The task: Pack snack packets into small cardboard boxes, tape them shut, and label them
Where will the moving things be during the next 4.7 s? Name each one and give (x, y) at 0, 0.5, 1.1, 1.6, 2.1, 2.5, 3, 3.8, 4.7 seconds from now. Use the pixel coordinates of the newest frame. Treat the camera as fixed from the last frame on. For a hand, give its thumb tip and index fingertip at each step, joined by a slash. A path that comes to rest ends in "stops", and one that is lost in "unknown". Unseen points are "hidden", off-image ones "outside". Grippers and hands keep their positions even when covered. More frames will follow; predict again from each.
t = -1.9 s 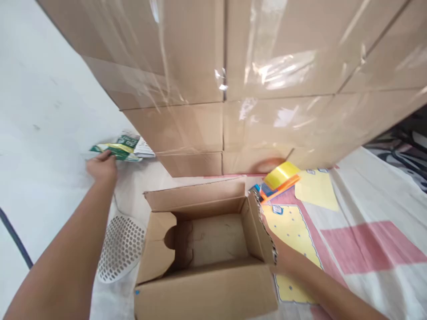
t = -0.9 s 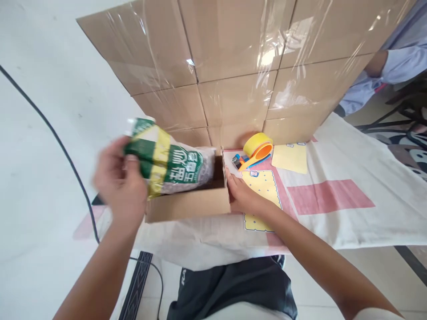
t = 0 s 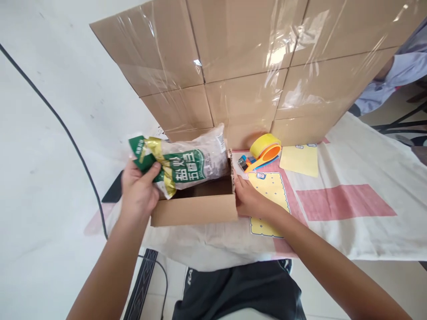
green and clear snack packet: (183, 163) (204, 182) (201, 186) (194, 187) (194, 187) hidden hidden hidden hidden
small cardboard box: (195, 188) (197, 185) (196, 186) (195, 186) (192, 187) (193, 187) (193, 182) (192, 173) (192, 173)
tape dispenser with yellow roll: (262, 153) (262, 153) (262, 153) (262, 153) (262, 153) (262, 153) (261, 152) (256, 159) (251, 162)
left hand: (164, 161)/(148, 155) (187, 187)/(186, 186) (183, 192)/(181, 192) (183, 207)/(191, 191) (177, 227)/(162, 187) (162, 188)/(151, 174) (195, 192)/(188, 180) (253, 186)/(255, 196) (245, 186)/(244, 198)
right hand: (227, 210)/(230, 167) (227, 207)/(226, 170) (227, 207)/(225, 170) (234, 178)/(222, 163) (222, 176)/(220, 146) (225, 167)/(215, 168) (258, 156)/(261, 166) (265, 158)/(262, 166) (258, 164)/(257, 172)

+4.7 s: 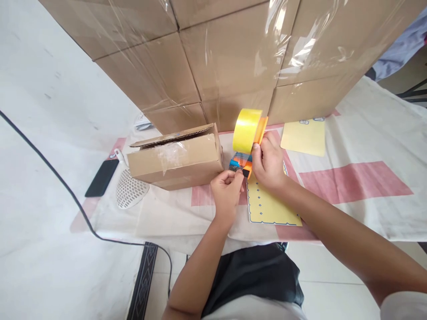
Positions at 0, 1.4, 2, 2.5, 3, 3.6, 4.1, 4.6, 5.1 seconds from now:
small cardboard box: (176, 158) (176, 158) (176, 158) (176, 158) (176, 158) (176, 158) (176, 158) (181, 162) (186, 159)
tape dispenser with yellow roll: (247, 142) (246, 143) (249, 143) (252, 150) (263, 138) (241, 141) stops
strip of clear tape: hidden hidden (240, 170) (248, 176) (241, 173) (217, 178) (184, 175) (163, 148) (168, 150)
left hand: (241, 170)/(240, 185) (245, 172)/(238, 188) (246, 179)/(240, 195) (254, 179)/(246, 196) (249, 181)/(242, 199) (222, 188)/(219, 205) (187, 181)/(194, 199) (167, 175)/(165, 168) (184, 173)/(178, 155)
right hand: (256, 144)/(255, 153) (257, 138)/(252, 149) (260, 128)/(264, 147) (257, 141)/(261, 150) (270, 123)/(267, 139) (263, 129)/(264, 132) (178, 166)/(184, 174) (161, 133)/(168, 140) (166, 139)/(173, 142)

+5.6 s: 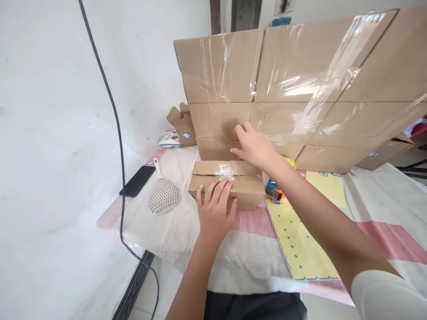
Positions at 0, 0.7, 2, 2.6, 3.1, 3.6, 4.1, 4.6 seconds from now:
small cardboard box: (227, 183) (220, 173) stops
tape dispenser with yellow roll: (278, 185) (278, 185) (280, 177) (307, 180) stops
small blue and white label: (282, 203) (282, 203) (282, 203) (277, 206) (282, 206) (276, 205) (278, 205) (272, 209)
left hand: (233, 197)/(232, 182) (227, 189)/(227, 171) (275, 204)/(265, 204) (270, 206)/(269, 205) (275, 205)/(270, 210) (267, 208)/(263, 201) (266, 211)/(268, 207) (261, 215)/(265, 210)

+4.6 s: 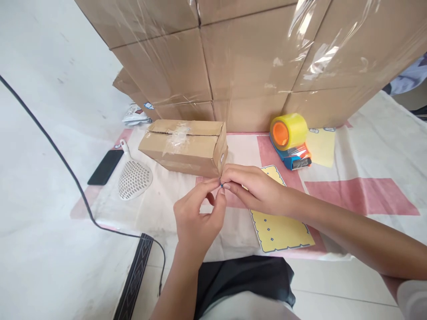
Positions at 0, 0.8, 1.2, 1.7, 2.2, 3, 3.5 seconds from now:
small blue and white label: (222, 186) (220, 188) (224, 179) (247, 169) hidden hidden hidden
small white-backed sticker label: hidden hidden (213, 184) (198, 181) (224, 184) (228, 178) (223, 159)
left hand: (218, 191)/(222, 185) (215, 188)/(221, 186) (206, 186)/(211, 190) (192, 184)/(196, 184) (219, 189)/(226, 187) (219, 181)/(220, 181) unknown
right hand: (226, 184)/(228, 193) (226, 186)/(225, 193) (230, 176)/(234, 183) (246, 170)/(251, 171) (225, 182)/(237, 194) (230, 173)/(230, 177) (221, 157)/(226, 160)

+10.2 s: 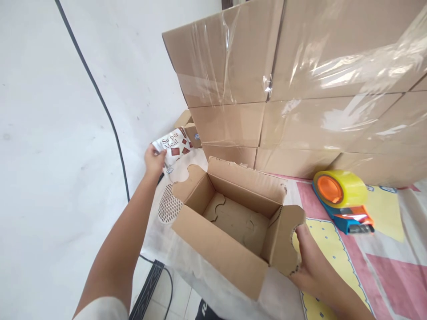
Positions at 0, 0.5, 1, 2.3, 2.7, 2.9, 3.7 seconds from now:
tape dispenser with yellow roll: (342, 200) (342, 200) (342, 200) (340, 198) (335, 206) (331, 206) (344, 210)
small cardboard box: (232, 224) (225, 222) (218, 223) (229, 205) (234, 190) stops
white Super Meal snack packet: (204, 174) (231, 206) (233, 222) hidden hidden hidden hidden
right hand: (274, 254)/(276, 212) (272, 254)/(276, 211) (276, 263)/(276, 223) (359, 183)/(346, 175) (355, 190)/(341, 201) (355, 195)/(335, 202) (395, 217)/(361, 224)

